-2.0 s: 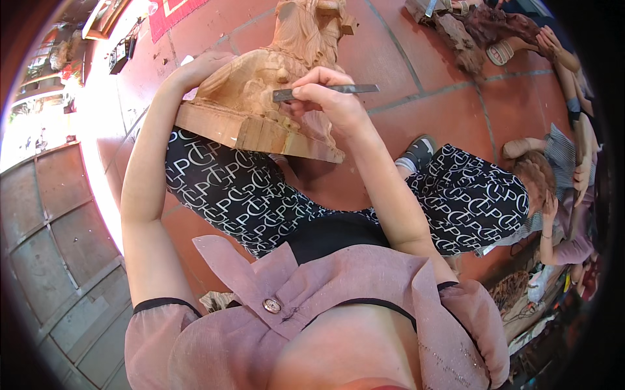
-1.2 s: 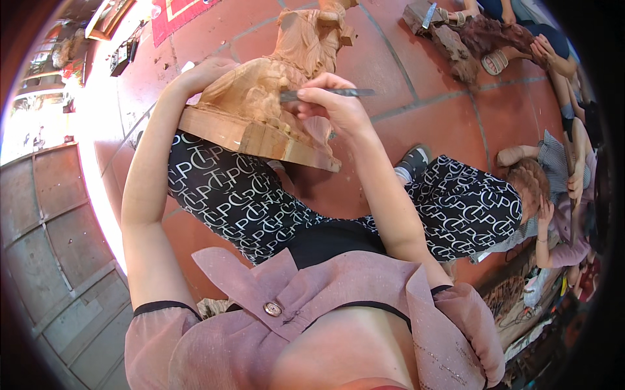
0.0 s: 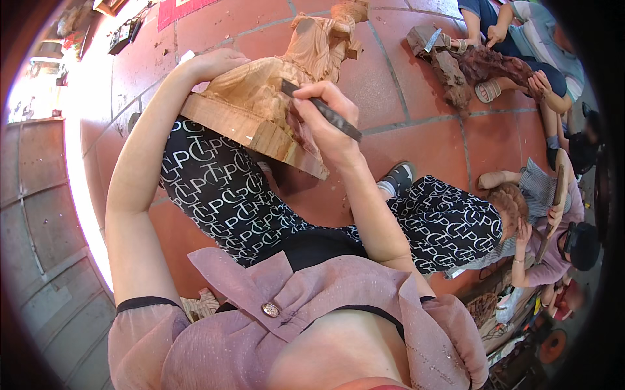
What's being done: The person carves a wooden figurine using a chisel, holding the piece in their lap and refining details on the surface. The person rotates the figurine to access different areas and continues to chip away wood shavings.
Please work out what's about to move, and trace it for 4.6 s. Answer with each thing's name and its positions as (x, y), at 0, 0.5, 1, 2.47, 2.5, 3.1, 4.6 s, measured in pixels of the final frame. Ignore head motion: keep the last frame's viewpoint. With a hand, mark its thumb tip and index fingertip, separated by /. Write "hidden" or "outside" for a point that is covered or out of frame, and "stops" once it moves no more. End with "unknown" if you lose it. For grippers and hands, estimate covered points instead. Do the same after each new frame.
flat steel chisel: (321, 109) (324, 103) (335, 121) (357, 97) (354, 96) (340, 87) (335, 82)
left hand: (249, 64)/(249, 71) (249, 62)/(248, 68) (245, 61)/(246, 68) (244, 61)/(244, 70) (244, 61)/(244, 70) (245, 61)/(246, 68) (232, 65)/(236, 65)
right hand: (302, 98)/(301, 94) (301, 96)/(300, 93) (310, 113)/(313, 103) (328, 96)/(329, 95) (328, 94)/(329, 94) (328, 80)/(323, 85) (315, 81)/(316, 77)

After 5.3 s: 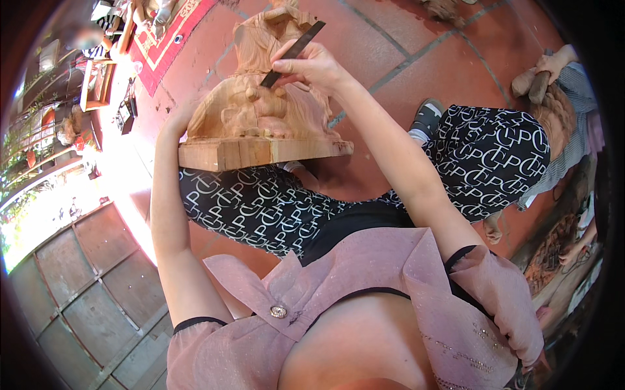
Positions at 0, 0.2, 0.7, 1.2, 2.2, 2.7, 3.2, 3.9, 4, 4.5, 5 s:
flat steel chisel: (293, 54) (285, 59) (292, 52) (303, 50) (282, 59) (300, 47) (286, 69) (286, 68) (293, 58) (325, 46) (281, 4)
right hand: (274, 68)/(270, 64) (270, 72)/(268, 68) (273, 61)/(272, 57) (281, 60)/(283, 56) (259, 70)/(260, 75) (272, 57)/(272, 57) (264, 82)/(262, 77) (263, 78)/(263, 75) (270, 72)/(268, 71) (305, 49)/(300, 46) (260, 15)/(255, 15)

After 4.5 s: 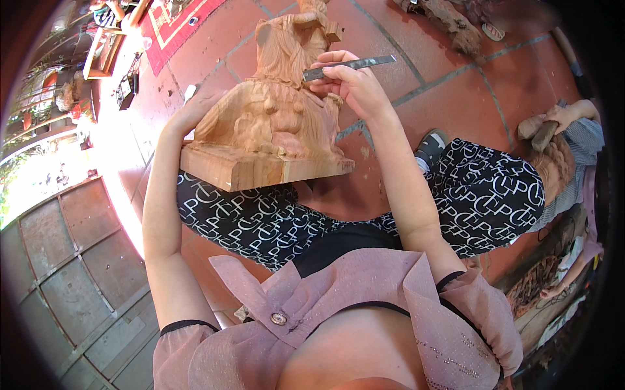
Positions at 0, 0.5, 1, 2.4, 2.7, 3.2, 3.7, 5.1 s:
carved wooden figurine: (273, 102) (279, 98) (266, 113) (296, 126) (296, 126) (296, 126) (296, 126) (289, 126)
flat steel chisel: (350, 66) (314, 13) (317, 30) (286, 74) (290, 56) (256, 34) (265, 57) (359, 18)
left hand: (224, 94)/(231, 97) (221, 97)/(227, 92) (219, 101)/(225, 105) (288, 64)/(288, 60) (282, 30)/(278, 33) (252, 30)/(252, 34) (234, 31)/(241, 35) (213, 157)/(210, 171)
right hand: (329, 65)/(323, 61) (290, 20)/(285, 19) (295, 41)/(295, 42) (273, 100)/(269, 95) (303, 35)/(296, 38) (279, 60)/(291, 32) (280, 59)/(282, 57) (347, 28)/(343, 29)

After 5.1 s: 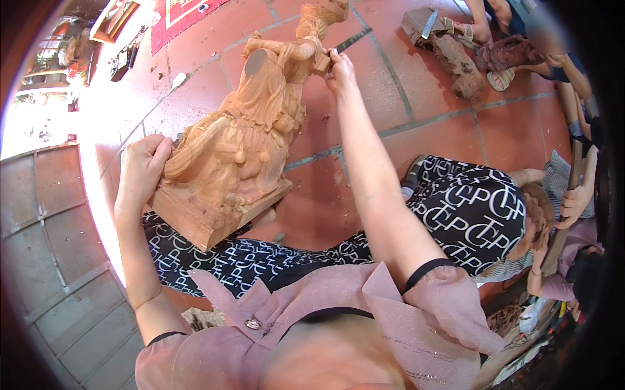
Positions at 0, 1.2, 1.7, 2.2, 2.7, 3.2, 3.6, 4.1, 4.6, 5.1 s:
carved wooden figurine: (248, 127) (260, 144) stops
flat steel chisel: (347, 43) (290, 64) (288, 99) (283, 104) (288, 111) (287, 111) (285, 112) (288, 112) (288, 110) (288, 101)
left hand: (167, 137)/(162, 152) (298, 62)/(296, 58) (310, 90)/(301, 78) (308, 100)/(306, 89) (302, 108)/(310, 97) (300, 109)/(312, 100) (299, 110)/(308, 104) (304, 109)/(307, 100) (304, 110)/(317, 97) (301, 102)/(306, 85)
right hand: (333, 50)/(329, 51) (298, 83)/(297, 73) (259, 106)/(265, 105) (254, 108)/(261, 100) (257, 105)/(265, 95) (256, 109)/(267, 95) (252, 112)/(262, 98) (256, 110)/(265, 101) (255, 107)/(267, 95) (256, 108)/(260, 103)

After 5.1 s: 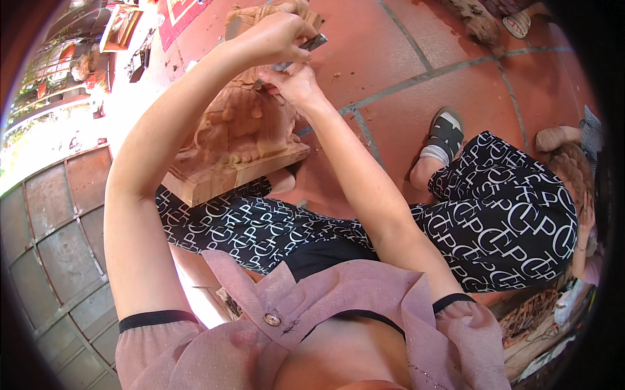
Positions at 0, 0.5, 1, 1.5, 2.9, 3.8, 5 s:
flat steel chisel: (290, 61) (292, 34) (275, 33) (287, 30) (290, 27) (291, 38) (297, 32)
left hand: (301, 59)/(306, 42) (309, 26)/(313, 14) (289, 25)/(285, 11) (297, 20)/outside (299, 22)/(307, 3) (300, 28)/(316, 12) (301, 24)/(320, 13)
right hand: (259, 74)/(264, 69) (262, 50)/(274, 46) (252, 58)/(263, 37) (260, 49)/(275, 32) (261, 43)/(270, 31) (265, 49)/(268, 43) (262, 47)/(267, 41)

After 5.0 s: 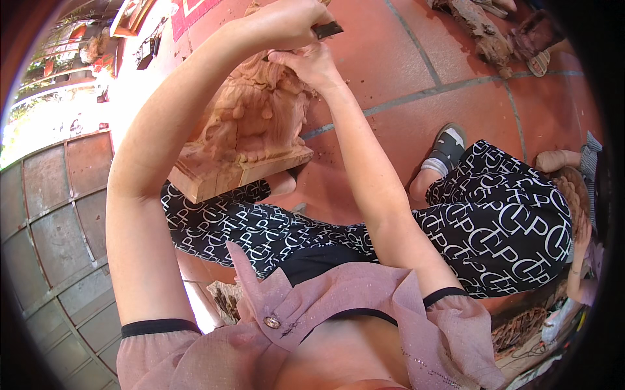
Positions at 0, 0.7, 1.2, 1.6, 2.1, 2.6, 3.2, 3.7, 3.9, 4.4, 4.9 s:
flat steel chisel: (304, 42) (329, 33) (292, 61) (306, 45) (310, 43) (312, 36) (243, 88) (255, 97) (247, 107) (248, 93) (250, 95)
left hand: (309, 34)/(328, 25) (245, 56)/(244, 24) (206, 63)/(201, 48) (203, 61)/(201, 49) (195, 53)/(193, 44) (192, 51)/(187, 38) (250, 88)/(259, 71) (260, 114)/(255, 100) (255, 120)/(252, 107) (255, 99)/(255, 92) (257, 101)/(257, 95)
right hand: (269, 54)/(274, 49) (290, 39)/(291, 40) (260, 68)/(265, 65) (270, 54)/(277, 51) (275, 51)/(279, 50) (272, 48)/(278, 45) (236, 89)/(234, 79) (250, 90)/(253, 73) (246, 95)/(252, 79) (250, 87)/(256, 69) (255, 88)/(256, 68)

